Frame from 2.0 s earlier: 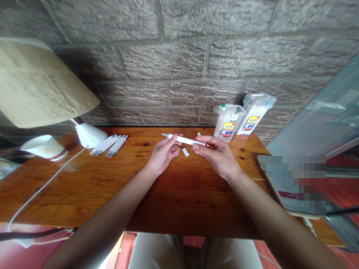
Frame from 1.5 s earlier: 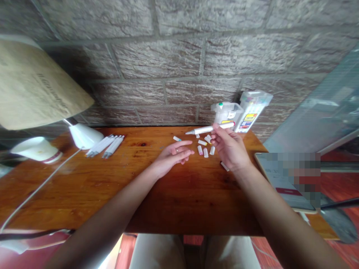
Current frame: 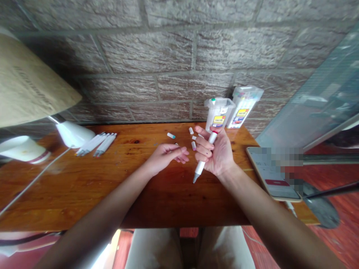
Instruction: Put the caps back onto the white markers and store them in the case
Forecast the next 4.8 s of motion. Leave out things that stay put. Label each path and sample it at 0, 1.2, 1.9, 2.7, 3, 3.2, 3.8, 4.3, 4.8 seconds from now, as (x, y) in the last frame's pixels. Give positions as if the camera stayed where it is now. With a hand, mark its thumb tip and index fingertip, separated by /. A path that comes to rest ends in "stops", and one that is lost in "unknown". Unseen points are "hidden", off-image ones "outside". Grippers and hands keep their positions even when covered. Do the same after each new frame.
white marker with grey tip: (204, 158) (192, 152) (189, 142) (200, 154) (200, 154) (200, 153) (202, 156) (197, 151) (187, 147)
white cap with red end: (213, 137) (199, 134) (191, 123) (209, 135) (207, 135) (208, 134) (211, 137) (205, 132) (186, 126)
left hand: (187, 149)/(188, 155) (192, 161)/(195, 162) (189, 153)/(193, 152) (196, 163)/(199, 161) (197, 167)/(199, 162) (197, 165)/(198, 168) (197, 169)/(198, 166) (196, 165)/(197, 165) (190, 155)/(194, 159)
right hand: (210, 125)/(199, 128) (199, 126)/(190, 133) (181, 145)/(182, 135) (207, 124)/(194, 127) (205, 124)/(195, 130) (206, 123)/(194, 131) (210, 123)/(196, 135) (210, 118)/(196, 133) (190, 133)/(184, 134)

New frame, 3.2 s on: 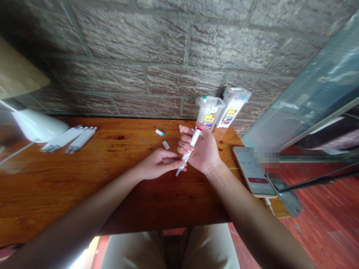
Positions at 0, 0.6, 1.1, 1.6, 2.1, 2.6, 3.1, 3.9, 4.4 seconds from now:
white marker with grey tip: (188, 152) (191, 155) (186, 149) (176, 145) (172, 144) (225, 103) (218, 87) hidden hidden
white cap with red end: (197, 132) (201, 135) (195, 130) (175, 123) (168, 124) (204, 114) hidden hidden hidden
left hand: (186, 164)/(187, 167) (185, 168)/(187, 165) (184, 164)/(185, 164) (179, 154)/(182, 158) (173, 146)/(176, 160) (168, 142)/(166, 156) (166, 140)/(165, 153) (166, 140)/(165, 153) (160, 136)/(161, 140)
right hand: (196, 120)/(184, 128) (200, 121)/(185, 132) (201, 115)/(186, 131) (179, 130)/(173, 132) (172, 142)/(167, 132) (210, 109)/(211, 110) (212, 91)/(215, 99) (219, 94)/(218, 94) (178, 126)/(184, 141)

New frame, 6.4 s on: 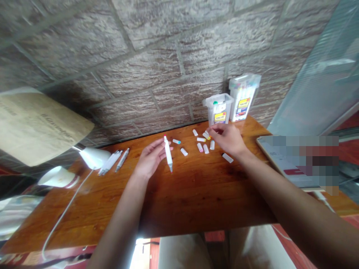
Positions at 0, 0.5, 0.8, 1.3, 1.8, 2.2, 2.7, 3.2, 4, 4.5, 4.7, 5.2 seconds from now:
white marker with pink nib: (168, 154) (169, 149) (171, 151) (176, 154) (175, 152) (174, 152) (175, 153) (186, 158) (212, 131) stops
white cap with pink end: (206, 149) (206, 149) (206, 147) (205, 148) (200, 144) (197, 150) (196, 154) (201, 155) (210, 156) (210, 156) (218, 156) (196, 158)
left hand: (167, 143)/(167, 139) (167, 143)/(170, 138) (168, 142)/(170, 139) (175, 145)/(175, 141) (173, 144)/(172, 141) (173, 143)/(172, 141) (174, 143)/(173, 141) (182, 149)/(182, 145) (198, 158)/(195, 144) (219, 180)/(223, 163) (223, 186)/(226, 166) (194, 161)/(199, 158)
right hand: (210, 129)/(208, 130) (202, 146)/(202, 147) (203, 150)/(203, 150) (203, 149)/(201, 150) (198, 147)/(196, 142) (195, 154)/(191, 149) (199, 158)/(192, 155) (185, 165)/(182, 157) (200, 129)/(201, 130) (207, 123)/(211, 127) (206, 123)/(211, 126) (204, 126)/(207, 130)

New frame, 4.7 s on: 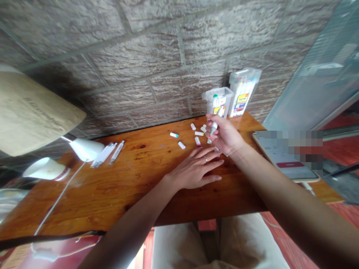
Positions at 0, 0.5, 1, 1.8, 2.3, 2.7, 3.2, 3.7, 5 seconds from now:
white marker with pink nib: (215, 124) (214, 125) (212, 125) (214, 124) (215, 124) (215, 123) (212, 119) (205, 125) (203, 128)
white cap with pink end: (216, 149) (194, 152) (198, 163) (208, 173) (207, 178) (195, 160) (190, 147) stops
left hand: (220, 178)/(223, 159) (192, 155)/(197, 152) (185, 153)/(193, 149) (206, 176)/(212, 167) (203, 176)/(213, 180) (194, 162)/(199, 161) (193, 151)/(192, 148) stops
right hand: (206, 116)/(211, 119) (204, 119)/(207, 123) (202, 118)/(201, 122) unknown

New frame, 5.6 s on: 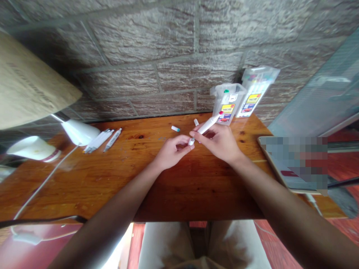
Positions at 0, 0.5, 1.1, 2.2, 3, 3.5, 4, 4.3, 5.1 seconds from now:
white marker with pink nib: (207, 126) (212, 122) (219, 118) (215, 115) (216, 116) (216, 115) (217, 116) (224, 114) (204, 127)
white cap with pink end: (191, 142) (191, 143) (191, 143) (185, 138) (186, 135) (183, 135) (178, 132) (177, 133) (183, 139)
left hand: (195, 147)/(193, 145) (196, 148)/(193, 146) (196, 149)/(193, 146) (189, 141)/(187, 137) (185, 137)/(187, 133) (188, 139)/(186, 134) (186, 133)/(183, 132) (187, 134)/(180, 140) (190, 142)/(186, 141)
right hand: (192, 135)/(193, 134) (195, 130)/(196, 131) (200, 124)/(201, 125) (205, 116)/(205, 119) (208, 114)/(207, 115) (207, 115)/(206, 117) (209, 114)/(207, 117) (218, 108)/(218, 119) (195, 128)/(199, 135)

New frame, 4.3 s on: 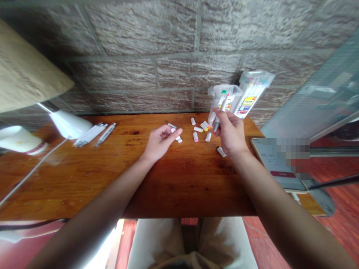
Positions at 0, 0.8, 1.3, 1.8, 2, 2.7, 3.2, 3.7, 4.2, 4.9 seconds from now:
white marker with pink nib: (221, 114) (201, 126) (199, 127) (201, 126) (201, 125) (209, 120) (205, 121) (201, 128) (209, 123) (207, 118)
white cap with pink end: (173, 130) (179, 136) (180, 136) (179, 134) (166, 124) (166, 124) (178, 128) (180, 136) (190, 135) (189, 137)
left hand: (183, 132)/(176, 138) (186, 140)/(182, 139) (186, 140)/(183, 137) (184, 134)/(182, 133) (165, 117)/(168, 120) (165, 118)/(166, 123) (178, 130)/(177, 127) (185, 139)/(183, 136) (188, 143)/(189, 135) (189, 145)/(191, 147)
right hand: (216, 107)/(215, 118) (192, 126)/(195, 134) (190, 129)/(194, 137) (193, 126)/(195, 135) (194, 124)/(196, 134) (200, 117)/(200, 127) (197, 121)/(194, 121) (189, 130)/(186, 127) (191, 127)/(192, 127) (189, 129)/(191, 113)

